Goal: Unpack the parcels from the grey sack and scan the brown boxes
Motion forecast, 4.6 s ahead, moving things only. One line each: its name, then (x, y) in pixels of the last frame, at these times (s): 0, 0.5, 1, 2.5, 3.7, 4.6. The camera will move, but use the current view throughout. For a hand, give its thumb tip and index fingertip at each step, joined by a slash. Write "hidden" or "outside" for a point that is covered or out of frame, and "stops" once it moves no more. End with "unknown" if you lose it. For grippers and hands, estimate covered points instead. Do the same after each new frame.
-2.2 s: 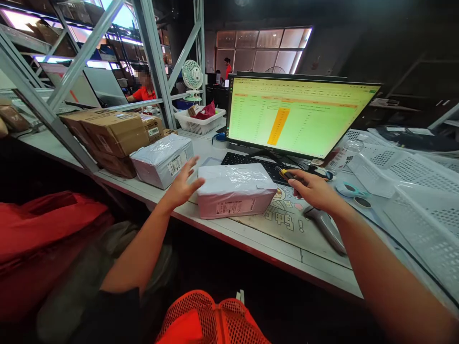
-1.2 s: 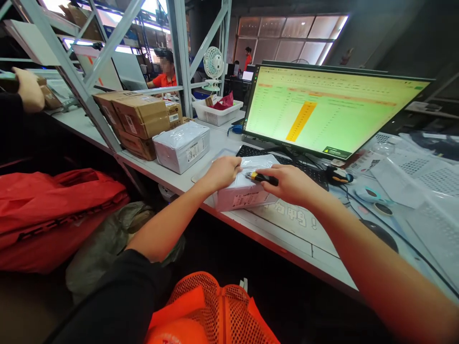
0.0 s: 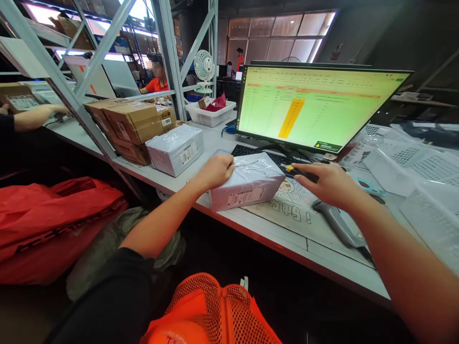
grey plastic mailer bag: (246, 183) (243, 183) (242, 182) (237, 188) (231, 190) (231, 198)
black and yellow utility knife: (301, 173) (269, 172) (265, 165) (305, 216) stops
small brown printed box: hidden hidden hidden (257, 170) (237, 165) (233, 169)
small brown printed box: hidden hidden hidden (235, 170) (222, 166) (217, 169)
left hand: (233, 166)/(233, 169) (237, 163)/(236, 165) (237, 162)/(236, 164) (217, 144)/(216, 142) (216, 169)/(215, 170) (204, 190)/(206, 182)
right hand: (296, 175)/(292, 166) (265, 175)/(258, 166) (261, 170)/(258, 165) (243, 184)/(251, 195) (237, 168)/(247, 176) (238, 175)/(243, 178)

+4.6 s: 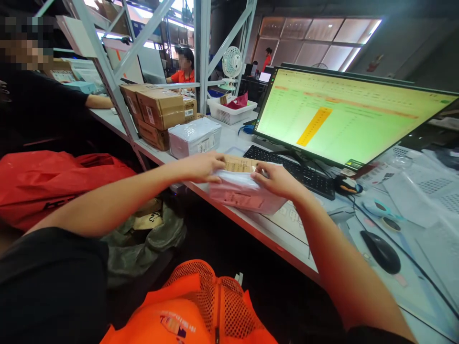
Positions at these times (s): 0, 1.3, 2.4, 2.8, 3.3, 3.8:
grey plastic mailer bag: (244, 193) (244, 190) (238, 188) stops
small brown printed box: (234, 164) (242, 157) stops
left hand: (218, 181)/(221, 175) (260, 178)/(259, 177) (264, 179)/(260, 182) (264, 177)/(258, 178) (273, 176)/(270, 178) (273, 178)/(269, 182)
right hand: (253, 173)/(258, 177) (268, 174)/(264, 176) (274, 162)/(272, 163) (286, 162)/(287, 161) (276, 175)/(272, 177) (277, 173)/(273, 174)

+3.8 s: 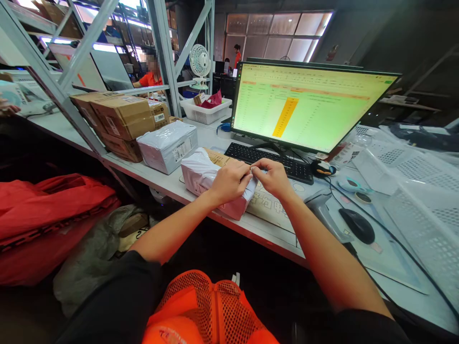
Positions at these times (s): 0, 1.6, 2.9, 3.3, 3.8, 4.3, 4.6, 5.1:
grey plastic mailer bag: (217, 188) (213, 187) (217, 189) (219, 187) (224, 192) (225, 196) (228, 196) (229, 195)
black and yellow utility knife: hidden (269, 186) (236, 177) (299, 148) (277, 200) (288, 219) stops
small brown printed box: hidden (230, 163) (236, 166) (237, 165) (241, 167) (244, 168) (245, 170) (243, 172)
small brown printed box: (217, 158) (206, 153) (209, 152) (212, 152) (218, 155) (223, 157) stops
left hand: (250, 175)/(247, 179) (221, 163)/(216, 170) (227, 164)/(218, 170) (228, 167)/(216, 171) (242, 181)/(238, 179) (246, 179)/(237, 185) (239, 177)/(226, 183) (234, 172)/(217, 181)
right hand: (253, 169)/(250, 171) (280, 180)/(287, 170) (255, 184)/(239, 175) (310, 156)/(299, 145) (279, 195)/(277, 189) (261, 163)/(255, 175) (268, 162)/(259, 173) (276, 161)/(268, 176)

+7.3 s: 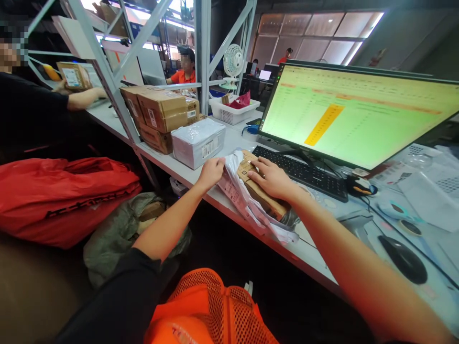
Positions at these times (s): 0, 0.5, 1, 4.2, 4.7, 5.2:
grey plastic mailer bag: (246, 204) (248, 204) (251, 214) hidden hidden hidden
small brown printed box: (273, 200) (273, 202) (271, 200) (248, 185) (244, 187) (250, 186)
small brown printed box: (249, 169) (247, 170) (239, 171) (264, 154) (270, 166) (274, 167)

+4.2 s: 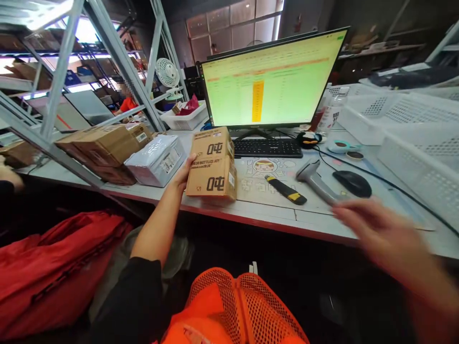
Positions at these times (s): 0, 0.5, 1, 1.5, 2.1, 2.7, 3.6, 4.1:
small brown printed box: (212, 179) (211, 182) (212, 179) (194, 198) (203, 198) (210, 180) (212, 186) (209, 187)
small brown printed box: (213, 146) (225, 154) (222, 155) (222, 155) (222, 155) (222, 155) (230, 155) (233, 160)
grey handheld barcode scanner: (316, 181) (316, 181) (316, 181) (316, 181) (316, 181) (316, 181) (305, 168) (278, 190)
left hand: (199, 153)/(209, 159) (210, 151)/(207, 160) (223, 199)/(209, 178) (200, 222)/(158, 202) (190, 208)/(183, 196) (197, 188)/(191, 172) (239, 155)/(225, 147) (234, 168)/(233, 148)

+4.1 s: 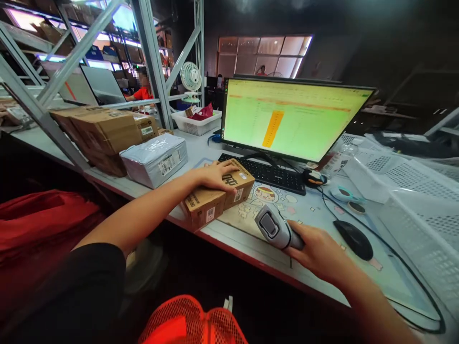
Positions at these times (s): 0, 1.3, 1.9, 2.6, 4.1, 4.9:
small brown printed box: (235, 182) (236, 184) (238, 189) (238, 194) stops
grey handheld barcode scanner: (277, 229) (238, 259) (262, 227) (300, 216) (293, 181) (246, 171)
left hand: (236, 193)/(239, 169) (232, 174)/(220, 169) (233, 179)/(226, 170) (234, 180)/(229, 171) (245, 231)/(243, 210) (246, 230)/(243, 211)
right hand: (285, 244)/(278, 230) (253, 271)/(244, 255) (271, 242)/(266, 228) (290, 186)/(285, 181) (289, 197)/(301, 201) (243, 188)/(265, 189)

